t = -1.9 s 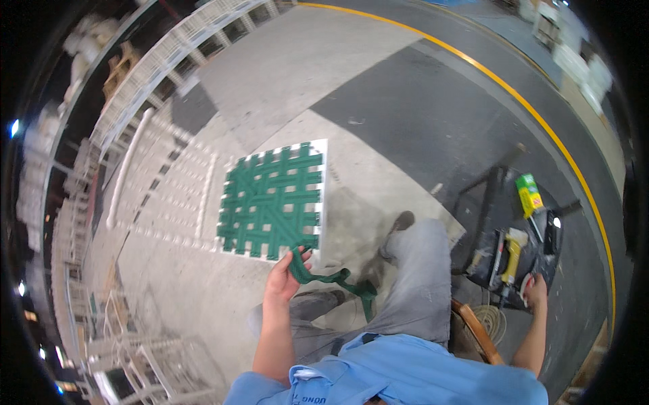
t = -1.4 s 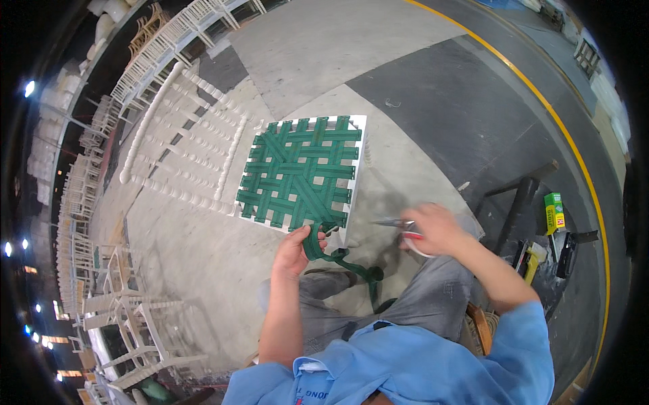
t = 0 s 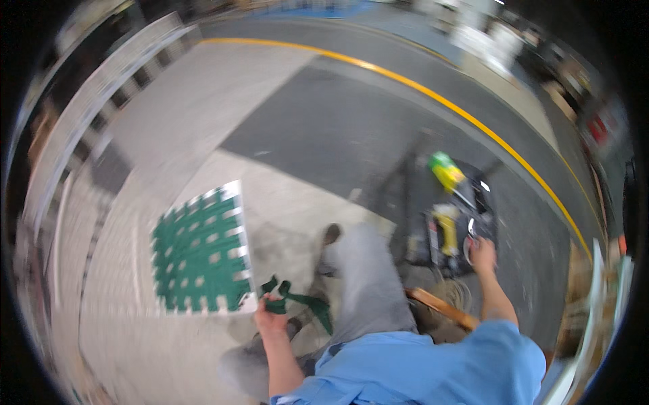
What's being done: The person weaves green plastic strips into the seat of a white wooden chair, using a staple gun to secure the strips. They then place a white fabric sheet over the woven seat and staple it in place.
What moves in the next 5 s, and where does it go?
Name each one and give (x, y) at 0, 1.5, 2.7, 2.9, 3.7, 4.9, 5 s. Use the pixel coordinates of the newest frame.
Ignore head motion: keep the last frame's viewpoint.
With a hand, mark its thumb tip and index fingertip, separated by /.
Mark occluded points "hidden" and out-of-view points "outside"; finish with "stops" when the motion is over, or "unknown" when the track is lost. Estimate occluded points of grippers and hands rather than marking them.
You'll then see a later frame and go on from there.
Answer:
white wooden chair with green woven seat: (177, 253) (207, 259) (220, 244) (224, 241) stops
long green webbing strip: (289, 298) (271, 319) (320, 288) (302, 282) (269, 266) (259, 270) (260, 275)
red and white handled scissors: (472, 241) hidden hidden (449, 231) (449, 231) hidden hidden
left hand: (257, 298)/(261, 293) (251, 316)/(246, 312) (318, 291)/(299, 266) (297, 284)/(280, 256) (222, 261)/(204, 248) (236, 262)/(240, 267) (236, 266)/(242, 272)
right hand: (471, 240)/(476, 233) (273, 255)/(277, 248) (288, 251)/(285, 257) (284, 243)/(280, 249) (298, 270)/(301, 272) (232, 244)/(234, 258) (231, 245)/(234, 260)

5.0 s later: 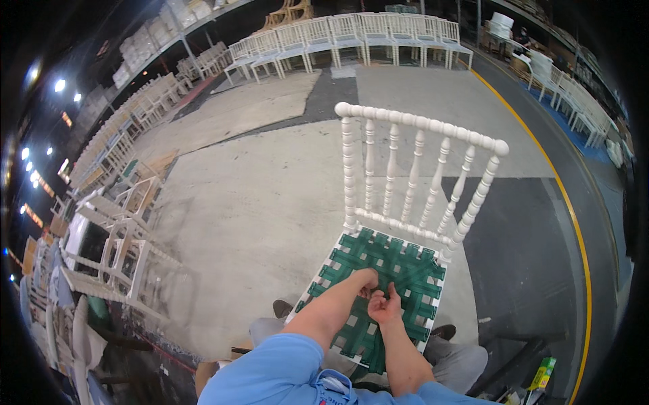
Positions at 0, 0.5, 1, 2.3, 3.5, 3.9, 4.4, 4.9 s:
white wooden chair with green woven seat: (385, 261) (385, 261) (385, 261) (386, 264) (392, 273) stops
long green webbing strip: (375, 319) (380, 311) (391, 318) (383, 331) (397, 336) (399, 334) (391, 310) (384, 309)
left hand: (371, 292)/(369, 300) (375, 269)/(370, 273) (350, 226)/(354, 230) (351, 332)/(357, 330) (365, 292)/(365, 287) (366, 290)/(364, 287) (354, 283)/(354, 277) (361, 260)/(358, 248)
right hand: (392, 279)/(380, 290) (358, 338)/(366, 324) (384, 389)/(397, 379) (387, 275)/(384, 269) (379, 290)/(377, 283) (380, 288)/(378, 283) (368, 251)/(369, 250) (360, 244)/(362, 243)

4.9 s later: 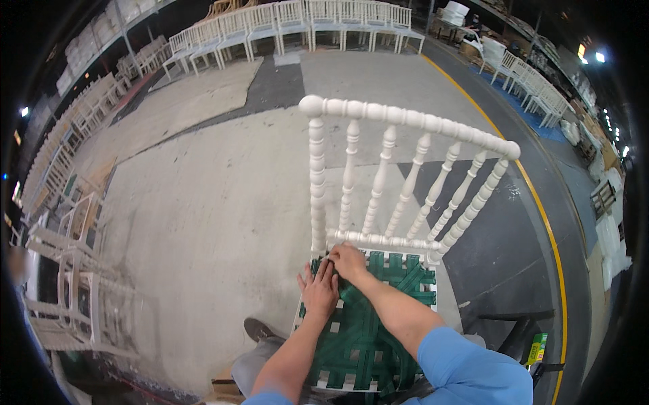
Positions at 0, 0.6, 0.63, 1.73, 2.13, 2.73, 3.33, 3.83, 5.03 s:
white wooden chair with green woven seat: (373, 278) (373, 278) (373, 278) (373, 278) (373, 278) (373, 278) (373, 278) (373, 278) (407, 270)
long green webbing strip: (370, 324) (378, 344) (381, 342) (394, 334) (404, 339) (401, 340) (400, 336) (400, 334) (393, 326)
yellow pneumatic staple gun: (512, 384) (512, 384) (512, 384) (509, 312) (361, 258) (354, 258) (347, 261) (351, 261) (523, 366)
left hand: (336, 275)/(330, 260) (336, 274)/(330, 260) (338, 273)/(333, 259) (343, 272)/(334, 253) (344, 272)/(335, 253) (345, 273)/(337, 255) (343, 277)/(343, 273) (342, 276)/(341, 272) (365, 358)/(367, 368)
right hand: (331, 254)/(332, 253) (498, 320)/(490, 327) (514, 329)/(506, 335) (502, 308)/(506, 293) (347, 252)/(352, 252) (340, 253)/(346, 255) (335, 256)/(341, 259) (337, 257)/(345, 258) (533, 349)/(525, 353)

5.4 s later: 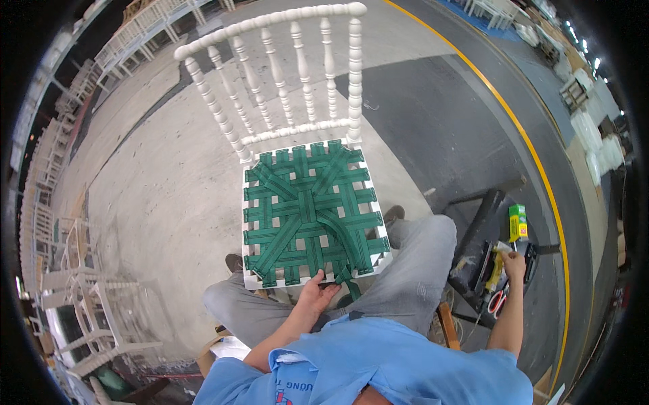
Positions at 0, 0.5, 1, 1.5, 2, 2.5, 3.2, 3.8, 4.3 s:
white wooden chair with green woven seat: (306, 184) (288, 227) (305, 264) (305, 264) (305, 192) (297, 181) (296, 170) (303, 164) (303, 164)
long green webbing strip: (345, 243) (345, 243) (325, 233) (348, 239) (351, 255) (349, 255) (339, 253) (335, 248) (332, 259)
yellow pneumatic staple gun: (495, 266) (498, 300) (498, 300) (498, 300) (498, 300) (498, 300) (498, 300) (498, 300) (487, 304)
left hand: (324, 266)/(332, 267) (288, 250)/(291, 249) (335, 235)/(336, 236) (348, 270)/(355, 270) (299, 237)/(304, 246) (289, 231)/(297, 238) (287, 234)/(294, 239) (346, 264)/(336, 271) (345, 263)/(332, 270)
right hand: (505, 250)/(510, 251) (463, 228)/(465, 220) (374, 234)/(366, 237) (334, 226)/(334, 236) (367, 273)/(368, 282) (361, 277)/(365, 285) (344, 273)/(348, 278) (340, 271)/(340, 269) (488, 293)/(493, 295)

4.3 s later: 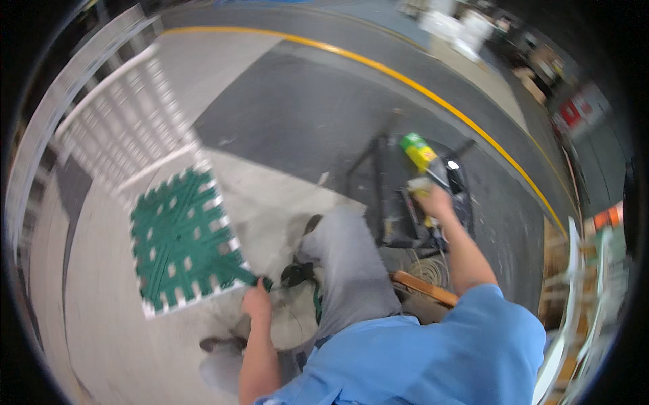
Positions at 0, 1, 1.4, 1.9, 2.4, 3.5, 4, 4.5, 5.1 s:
long green webbing strip: (253, 279) (267, 254) (268, 252) (265, 253) (250, 274) (253, 276) (257, 286) (253, 288) (260, 289)
red and white handled scissors: (456, 220) (456, 220) (456, 220) (456, 220) (456, 220) (456, 220) (456, 220) (456, 220) (463, 234)
yellow pneumatic staple gun: (424, 206) (260, 257) (251, 257) (248, 265) (262, 252) (241, 271) (376, 192) (426, 206) (427, 207)
left hand: (265, 274)/(263, 290) (270, 268)/(270, 278) (272, 267)/(271, 275) (270, 267)/(272, 275) (219, 262)/(230, 261) (214, 250)/(222, 246) (236, 272)/(228, 269) (236, 269)/(225, 268) (231, 276)/(237, 276)
right hand: (414, 196)/(421, 194) (245, 257)/(250, 252) (237, 262)/(245, 256) (237, 269)/(243, 263) (249, 250)/(256, 247) (236, 274)/(246, 267) (360, 181)/(360, 180) (423, 196)/(423, 205) (457, 243)/(456, 224)

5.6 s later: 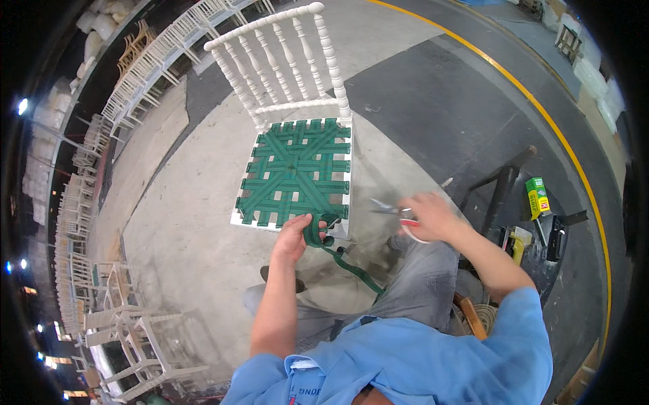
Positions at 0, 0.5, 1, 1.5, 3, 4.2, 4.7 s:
white wooden chair with green woven seat: (298, 152) (298, 152) (298, 152) (298, 152) (322, 182) (317, 180) (267, 222)
long green webbing strip: (330, 251) (333, 247) (354, 283) (381, 264) stops
red and white handled scissors: (403, 216) (345, 212) (401, 206) (534, 290) hidden hidden hidden
white fabric sheet: (266, 366) (266, 366) (266, 366) (266, 366) (266, 366) (253, 386) (191, 364)
left hand: (309, 210)/(317, 214) (312, 213)/(319, 217) (330, 289)/(337, 288) (297, 253)/(306, 261) (281, 317)/(289, 313) (212, 394)/(214, 393) (171, 382)/(173, 380)
right hand: (405, 232)/(407, 206) (357, 217)/(348, 207) (394, 219)/(397, 197) (522, 281)/(536, 279) (388, 182)/(393, 180) (379, 188)/(391, 178) (278, 260)/(261, 240)

